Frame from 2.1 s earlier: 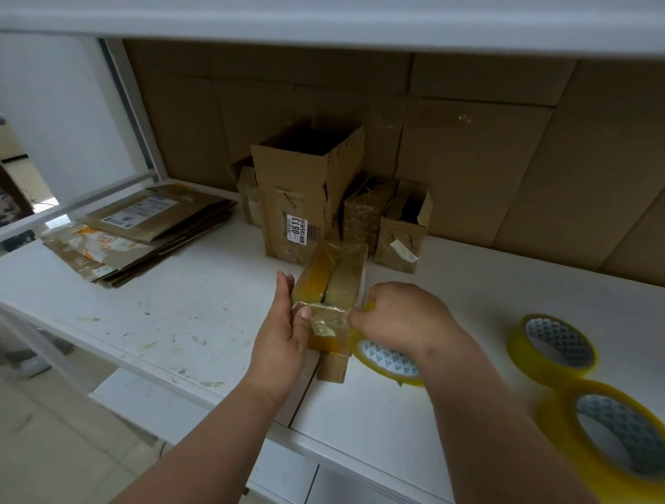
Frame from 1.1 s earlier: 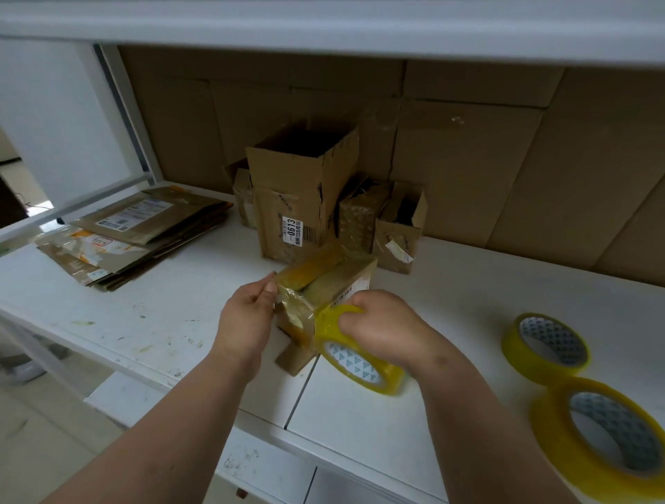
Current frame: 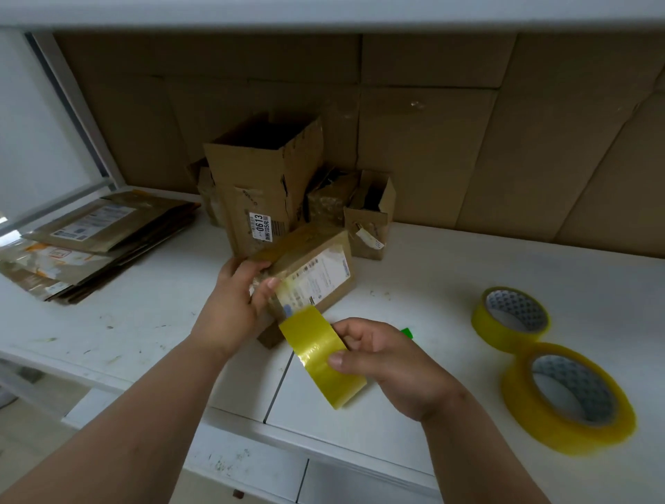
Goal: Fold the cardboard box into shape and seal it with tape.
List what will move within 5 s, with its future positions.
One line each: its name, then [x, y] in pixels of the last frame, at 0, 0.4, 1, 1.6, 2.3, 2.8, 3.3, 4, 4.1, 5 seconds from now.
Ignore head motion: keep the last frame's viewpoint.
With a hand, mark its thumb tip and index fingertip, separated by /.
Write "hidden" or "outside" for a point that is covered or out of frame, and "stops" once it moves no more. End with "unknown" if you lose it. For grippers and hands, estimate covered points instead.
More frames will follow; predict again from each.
small cardboard box with orange tape: [303, 275] [310, 278] [314, 278] [316, 268] [316, 268] [316, 268] [316, 268] [316, 268] [316, 268] [318, 258]
yellow packing tape roll: [322, 355] [329, 367] [337, 366] [343, 366] [338, 364] stops
green utility knife: [406, 334] [406, 334] hidden hidden [369, 295] [316, 294] [310, 296] [347, 311] [340, 303] [376, 294]
left hand: [271, 281]/[267, 266] [274, 275]/[268, 256] [276, 289]/[280, 260] [313, 313]/[318, 325] [303, 310]/[308, 324] [298, 310]/[309, 311] [298, 313]/[308, 313] [298, 316]/[309, 314] [298, 315]/[309, 315] [304, 287]/[305, 262]
right hand: [330, 357]/[316, 343] [335, 360]/[323, 350] [349, 350]/[329, 339] [365, 343]/[350, 342] [370, 298]/[363, 293] [328, 289]/[308, 288] [323, 288]/[301, 290] [361, 306]/[354, 305] [349, 293]/[341, 299] [312, 310]/[311, 311]

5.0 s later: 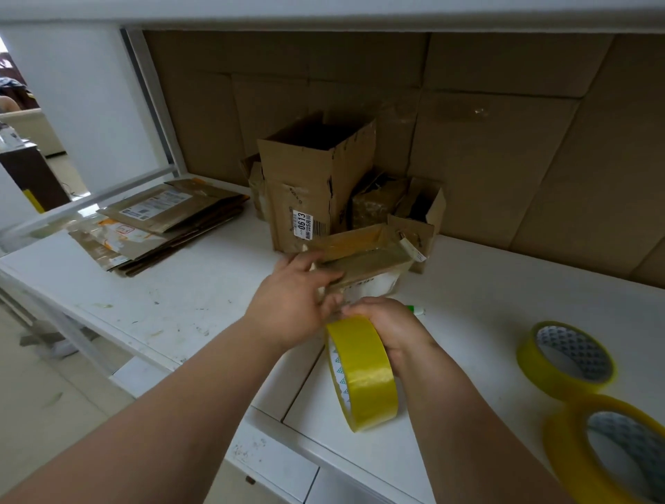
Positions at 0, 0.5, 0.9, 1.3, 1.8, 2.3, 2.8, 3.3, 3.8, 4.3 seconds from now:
small cardboard box with orange tape: [355, 264] [344, 265] [345, 264] [340, 268] [336, 265] [342, 263] stops
left hand: [338, 291]/[341, 266] [322, 291]/[321, 261] [327, 286]/[324, 265] [312, 288]/[323, 258] [311, 276]/[327, 255] [314, 292]/[320, 251] [324, 288]/[322, 263] [357, 310]/[359, 316] [365, 315]/[362, 321] [370, 298]/[373, 301]
right hand: [342, 316]/[342, 317] [349, 314]/[349, 317] [350, 312]/[350, 314] [348, 310]/[347, 310] [345, 306]/[344, 307] [354, 307]/[351, 312] [362, 310]/[360, 313] [362, 309]/[359, 316] [370, 302]/[384, 320] [385, 317]/[388, 330]

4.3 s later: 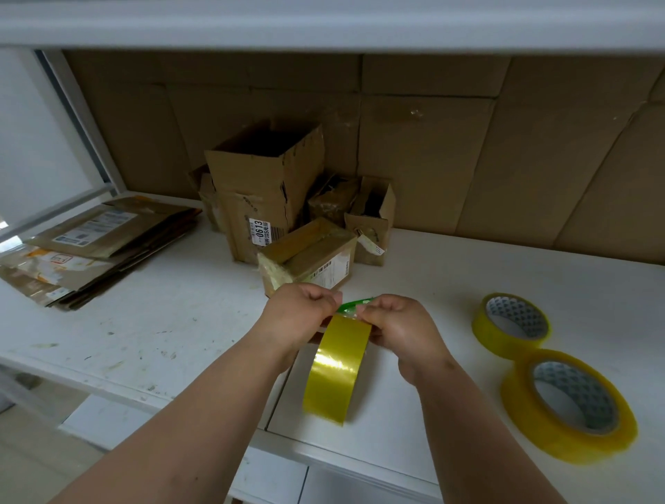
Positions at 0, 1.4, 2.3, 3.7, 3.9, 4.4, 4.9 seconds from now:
small cardboard box with orange tape: [309, 260] [309, 236] [407, 240] [410, 235] stops
yellow packing tape roll: [337, 368] [374, 369] stops
left hand: [337, 295]/[341, 297] [249, 236]/[266, 256] [373, 271]/[386, 275] [292, 267]/[282, 248] [207, 279]/[197, 256] [28, 298]/[34, 268] [81, 257]/[91, 222]
right hand: [354, 312]/[358, 322] [368, 268]/[362, 261] [421, 271]/[436, 248] [337, 257]/[337, 240] [256, 274]/[258, 259] [101, 291]/[117, 269] [109, 262]/[129, 232]

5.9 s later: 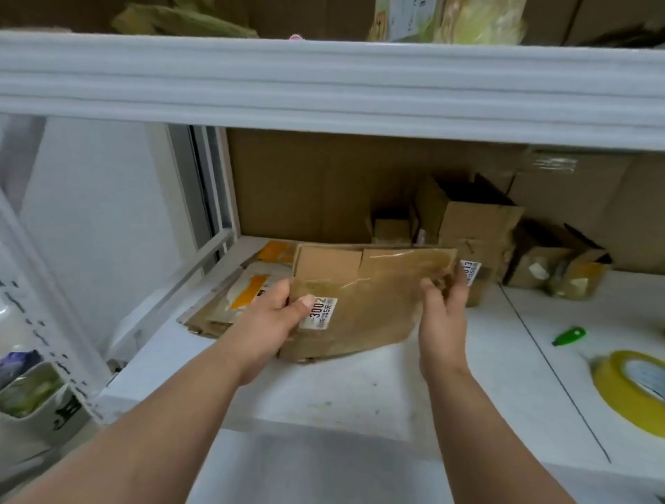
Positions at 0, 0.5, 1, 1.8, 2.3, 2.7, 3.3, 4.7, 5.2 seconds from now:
brown cardboard box labelled 3002: [369, 301] [480, 344] [561, 345] [545, 337] [521, 340] [512, 337] [516, 346] [525, 348] [523, 347]
left hand: [313, 294]/[317, 291] [415, 319]/[404, 273] [530, 300]/[492, 281] [525, 302]/[520, 288] [485, 299]/[483, 275] [477, 304]/[448, 246] [471, 304]/[479, 281] [487, 310]/[472, 296] [479, 314]/[491, 294]
right hand: [423, 276]/[450, 254] [580, 314]/[587, 292] outside/[629, 295] [641, 309]/[592, 302] [582, 314]/[572, 332] [565, 315]/[592, 262] [565, 316]/[561, 300] [618, 318]/[587, 299] [637, 396]/[628, 377]

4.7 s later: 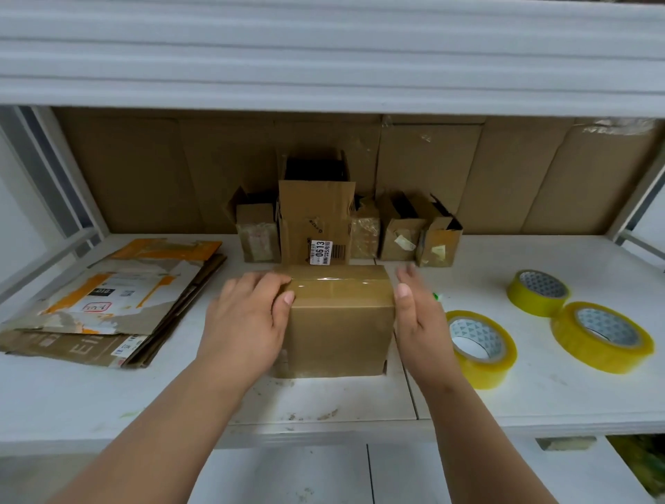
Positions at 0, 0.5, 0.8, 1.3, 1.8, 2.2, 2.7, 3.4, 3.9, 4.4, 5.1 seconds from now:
yellow packing tape roll: [476, 347] [467, 336] [438, 276] [373, 260] [361, 263] [347, 267] [312, 250] [380, 230] [374, 267] [400, 259] [451, 276]
left hand: [285, 290]/[286, 276] [284, 294]/[302, 272] [304, 278]/[319, 258] [309, 262]/[308, 228] [294, 248]/[301, 249] [280, 253]/[286, 262] [249, 239]/[256, 243] [244, 239]/[253, 241] [238, 247]/[247, 246] [242, 254]/[252, 256] [248, 260]/[252, 255]
right hand: [401, 283]/[396, 267] [450, 351]/[450, 334] [422, 302]/[431, 278] [357, 294]/[351, 269] [345, 297]/[341, 273] [344, 300]/[353, 278] [316, 266]/[322, 253] [364, 225]/[361, 218] [382, 290]/[383, 284] [397, 262]/[404, 270] [400, 236]/[423, 246]

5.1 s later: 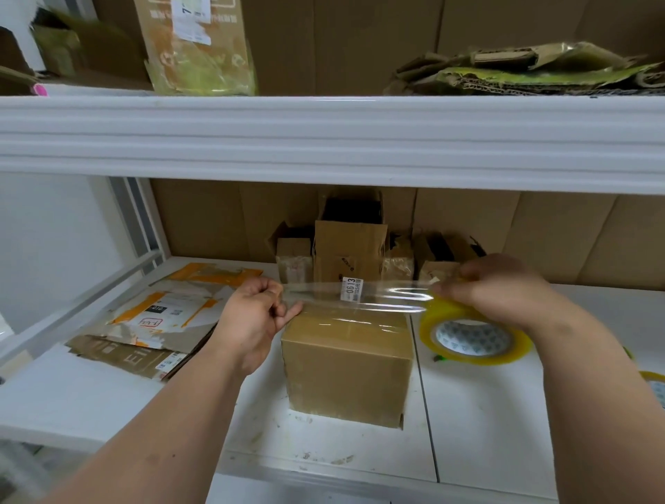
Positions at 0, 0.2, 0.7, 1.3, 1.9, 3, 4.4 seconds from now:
yellow packing tape roll: [475, 330] [476, 352] [463, 355] [454, 358] [447, 358] [410, 392] [358, 460]
brown cardboard box labelled 3002: [347, 366] [347, 366] [347, 366] [347, 366] [347, 366] [329, 365] [312, 352]
left hand: [279, 294]/[283, 290] [280, 294]/[282, 289] [273, 291]/[278, 286] [276, 316]/[284, 314] [278, 306]/[288, 312] [348, 317]/[323, 285] [319, 338]/[315, 300]
right hand: [425, 283]/[450, 294] [423, 307]/[444, 317] [410, 315]/[438, 322] [403, 320]/[434, 321] [402, 316]/[426, 326] [388, 360]/[391, 363] [365, 457]/[351, 454]

